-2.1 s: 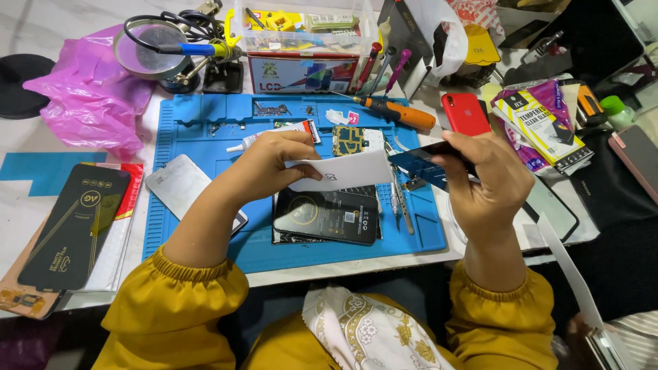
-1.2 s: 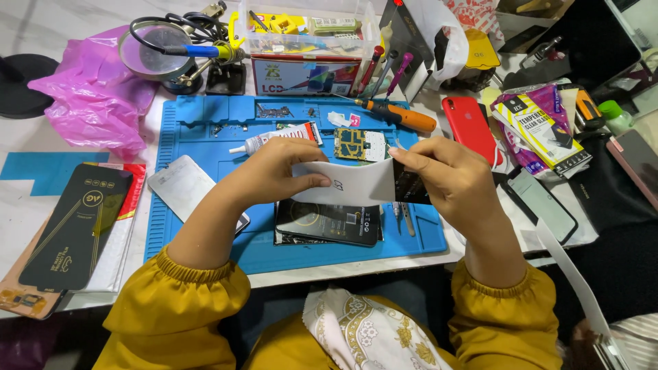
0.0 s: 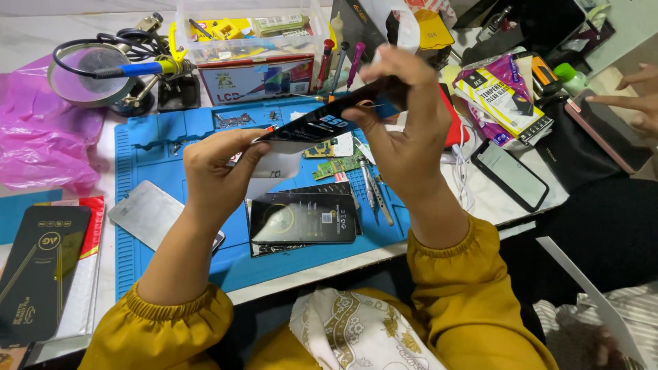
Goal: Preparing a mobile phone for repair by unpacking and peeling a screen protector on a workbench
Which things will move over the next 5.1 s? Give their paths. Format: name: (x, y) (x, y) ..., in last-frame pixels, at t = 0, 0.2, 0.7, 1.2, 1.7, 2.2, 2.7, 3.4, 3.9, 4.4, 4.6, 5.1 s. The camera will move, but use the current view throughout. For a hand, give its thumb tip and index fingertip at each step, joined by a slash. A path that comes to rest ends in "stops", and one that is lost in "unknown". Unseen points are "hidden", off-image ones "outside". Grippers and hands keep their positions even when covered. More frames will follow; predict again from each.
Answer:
white paper sleeve with logo: (276, 168) (286, 167) (253, 171) (325, 111) (512, 83) (491, 97) (458, 129) stops
black ESD screen protector: (334, 115) (317, 130) hidden hidden hidden hidden hidden hidden hidden hidden hidden hidden
bunch of translucent white sleeves: hidden hidden hidden hidden hidden hidden hidden (655, 288) (541, 234) (503, 219) (507, 214) (397, 206)
left hand: (265, 143)/(268, 133) (274, 154)/(278, 145) (246, 136)/(252, 128) (231, 126)/(234, 116) (253, 136)/(261, 131) (257, 138)/(267, 135) (263, 142)/(270, 140) (255, 140)/(261, 139) (255, 139)/(261, 141) (259, 146)/(268, 147) (265, 147)/(271, 149) (321, 217)/(318, 160)
right hand: (345, 108)/(382, 62) (323, 123)/(332, 76) (247, 174)/(243, 113) (353, 111)/(368, 100) (543, 111)/(559, 101) (513, 120)/(517, 115) (524, 218)/(528, 213) outside/(506, 358) (521, 264)/(549, 214) (498, 249)/(498, 192) (499, 243)/(504, 185) (359, 232)/(403, 149)

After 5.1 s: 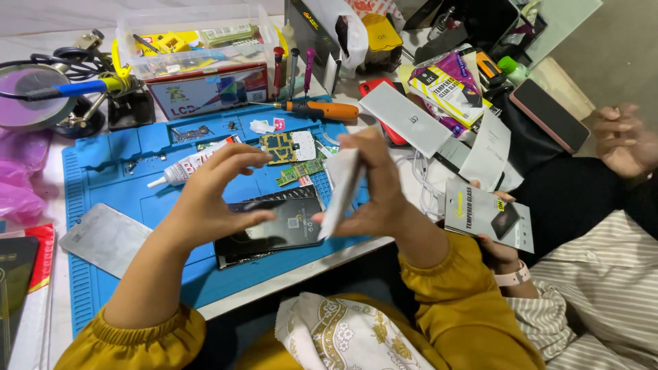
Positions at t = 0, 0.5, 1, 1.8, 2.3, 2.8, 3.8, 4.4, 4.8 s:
bunch of translucent white sleeves: (341, 192) (265, 147) (257, 161) (244, 149) (246, 158) (250, 144) (217, 118) (220, 124) (240, 137)
clear screen protector with orange tab: hidden hidden hidden hidden hidden (260, 139) (320, 91) (324, 90) (281, 120)
left hand: (278, 213)/(269, 157) (272, 196)/(245, 131) (246, 189)/(235, 129) (245, 161)/(217, 116) (252, 165)/(225, 128) (246, 172)/(229, 122) (212, 147)/(169, 96) (208, 150)/(175, 100) (219, 164)/(205, 104)
right hand: (316, 224)/(347, 139) (289, 198)/(273, 84) (279, 192)/(293, 119) (282, 152)/(275, 151) (291, 154)/(268, 163) (289, 137)/(282, 131) (356, 80)/(361, 85) (358, 79)/(365, 85) (310, 106)/(319, 109)

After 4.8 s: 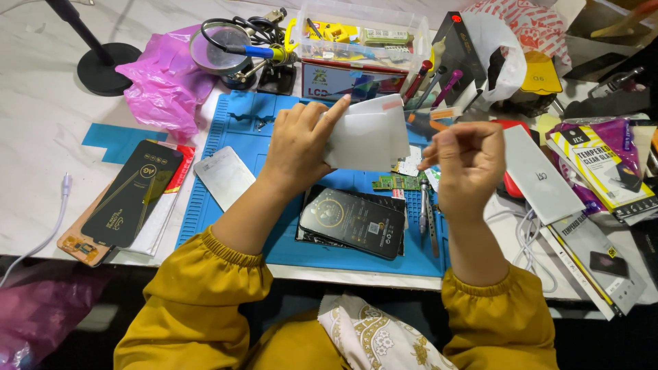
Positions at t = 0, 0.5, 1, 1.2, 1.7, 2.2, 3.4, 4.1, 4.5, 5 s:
bunch of translucent white sleeves: (365, 136) (371, 143) (361, 144) (363, 148) (366, 150) (359, 168) (356, 173) (351, 143) (349, 172) (326, 184)
clear screen protector with orange tab: (411, 134) (375, 146) (353, 143) (356, 145) (355, 150) hidden hidden hidden hidden hidden
black ESD screen protector: hidden hidden hidden hidden hidden hidden hidden (425, 137) (420, 114) (406, 114)
left hand: (332, 151)/(348, 97) (347, 173)/(356, 113) (352, 162)/(344, 111) (356, 167)/(348, 114) (362, 165)/(353, 110) (364, 172)/(348, 117) (356, 159)/(358, 132) (348, 149)/(338, 105) (346, 199)/(369, 150) (334, 203)/(364, 201)
right hand: (447, 129)/(454, 136) (385, 152)/(402, 151) (396, 154)/(401, 140) (398, 158)/(401, 157) (390, 173)/(384, 181) (372, 200)/(377, 203) (390, 178)/(388, 182) (459, 149)/(462, 147) (376, 215)/(389, 174) (389, 182)/(389, 158)

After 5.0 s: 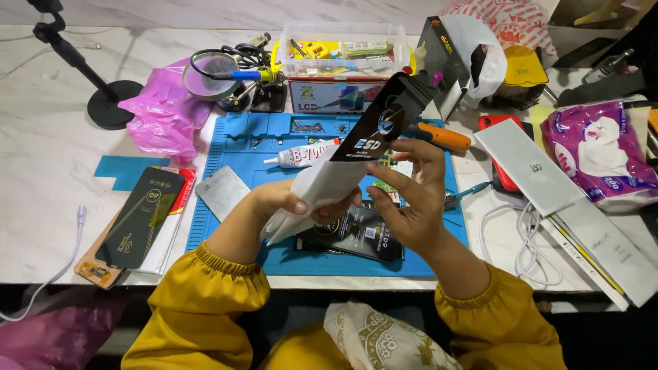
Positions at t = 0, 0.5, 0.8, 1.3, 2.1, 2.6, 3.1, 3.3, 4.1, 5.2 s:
bunch of translucent white sleeves: (314, 195) (316, 193) (309, 189) (290, 172) (306, 203) (350, 157) (536, 164) stops
black ESD screen protector: (380, 121) (392, 134) (385, 144) (301, 172) (330, 163) hidden hidden hidden hidden hidden
white sleeve with handwriting: (612, 247) (612, 247) (612, 247) (612, 247) (612, 247) (612, 247) (612, 247) (622, 251) outside (432, 222)
left hand: (319, 214)/(350, 209) (303, 215)/(346, 208) (290, 211)/(352, 195) (279, 210)/(316, 191) (296, 230)/(337, 200) (325, 186)/(340, 136) (337, 174)/(347, 125) (341, 177)/(353, 131) (346, 188)/(360, 144) (374, 248)/(392, 182)
right hand: (372, 188)/(370, 165) (390, 175)/(433, 145) (387, 146)/(438, 98) (317, 158)/(307, 137) (339, 168)/(339, 175) (359, 183)/(375, 137) (551, 164)/(570, 131) (592, 224)/(613, 195) (627, 286)/outside (425, 261)/(481, 205)

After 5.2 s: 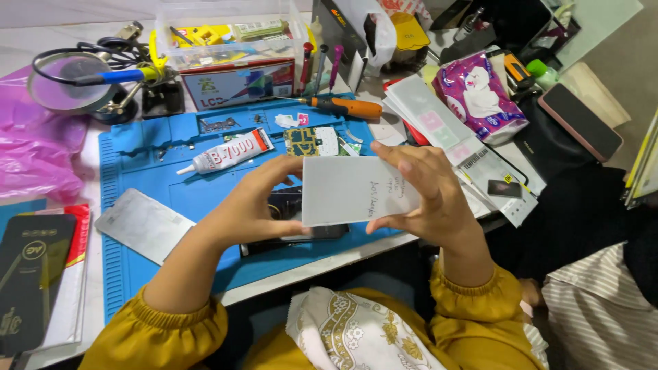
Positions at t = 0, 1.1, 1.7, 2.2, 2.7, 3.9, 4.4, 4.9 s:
white sleeve with handwriting: (360, 190) (309, 173) (432, 113) stops
grey tempered glass package: (498, 183) (498, 183) (498, 183) (505, 171) (526, 142) (299, 154) (255, 185) (289, 178)
left hand: (312, 232)/(314, 161) (297, 232)/(274, 134) (281, 175)/(257, 110) (283, 181)/(269, 120) (289, 188)/(285, 142) (290, 180)/(306, 180) (247, 193)/(283, 129) (307, 189)/(276, 134)
right hand: (363, 229)/(397, 163) (369, 174)/(382, 155) (492, 171)/(519, 134) (501, 203)/(526, 154) (487, 186)/(562, 148) (349, 181)/(346, 162) (309, 203)/(305, 181) (310, 214)/(334, 186)

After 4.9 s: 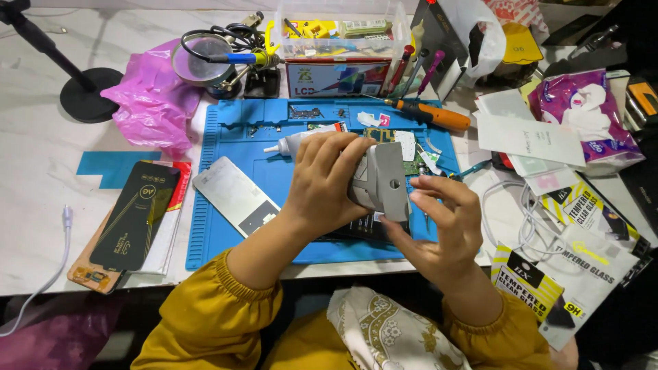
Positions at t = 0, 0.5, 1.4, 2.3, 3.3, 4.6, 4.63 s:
grey tempered glass package: (375, 180) (364, 182) (358, 164) (347, 170) (354, 178) (530, 130) (531, 129)
left hand: (383, 193)/(369, 135) (383, 189)/(372, 152) (375, 177)/(367, 133) (387, 198)/(380, 135) (392, 194)/(394, 153) (382, 180)/(394, 154) (380, 180)/(392, 154)
right hand: (385, 219)/(417, 197) (415, 214)/(411, 208) (461, 184)/(450, 185) (392, 202)/(406, 184) (392, 186)/(427, 168) (594, 149)/(609, 137) (599, 152)/(615, 138)

